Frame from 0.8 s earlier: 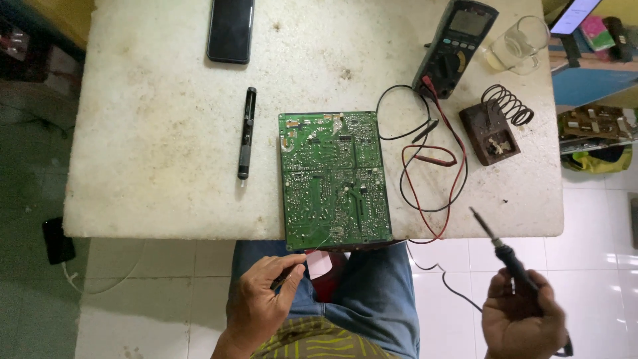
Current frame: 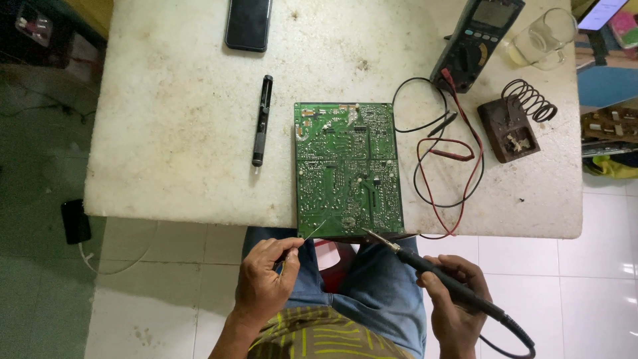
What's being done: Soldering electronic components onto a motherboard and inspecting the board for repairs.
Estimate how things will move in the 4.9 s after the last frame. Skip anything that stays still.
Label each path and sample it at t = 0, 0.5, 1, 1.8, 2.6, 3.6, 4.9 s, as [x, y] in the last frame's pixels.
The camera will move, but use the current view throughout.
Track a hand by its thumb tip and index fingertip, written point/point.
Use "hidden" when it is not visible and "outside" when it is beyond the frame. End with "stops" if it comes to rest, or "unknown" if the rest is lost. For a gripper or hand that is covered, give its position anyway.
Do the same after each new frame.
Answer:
black soldering iron: [434, 274] [408, 247] [403, 243] [395, 243] [404, 239] [404, 231] [396, 222]
thin solder wire: [305, 237] [316, 231] [318, 228] [313, 228] [322, 222] [320, 215] [317, 207]
left hand: [293, 253]/[302, 244] [305, 243]/[313, 234] [310, 242]/[316, 229] [305, 242]/[310, 231] [314, 235]/[318, 224] [313, 229]/[318, 218] [309, 222]/[314, 210]
right hand: [428, 275]/[442, 260] [402, 240]/[408, 242] [394, 235]/[399, 239] [387, 238]/[393, 240] [397, 231]/[400, 234] [398, 224]/[402, 227] [388, 216]/[393, 218]

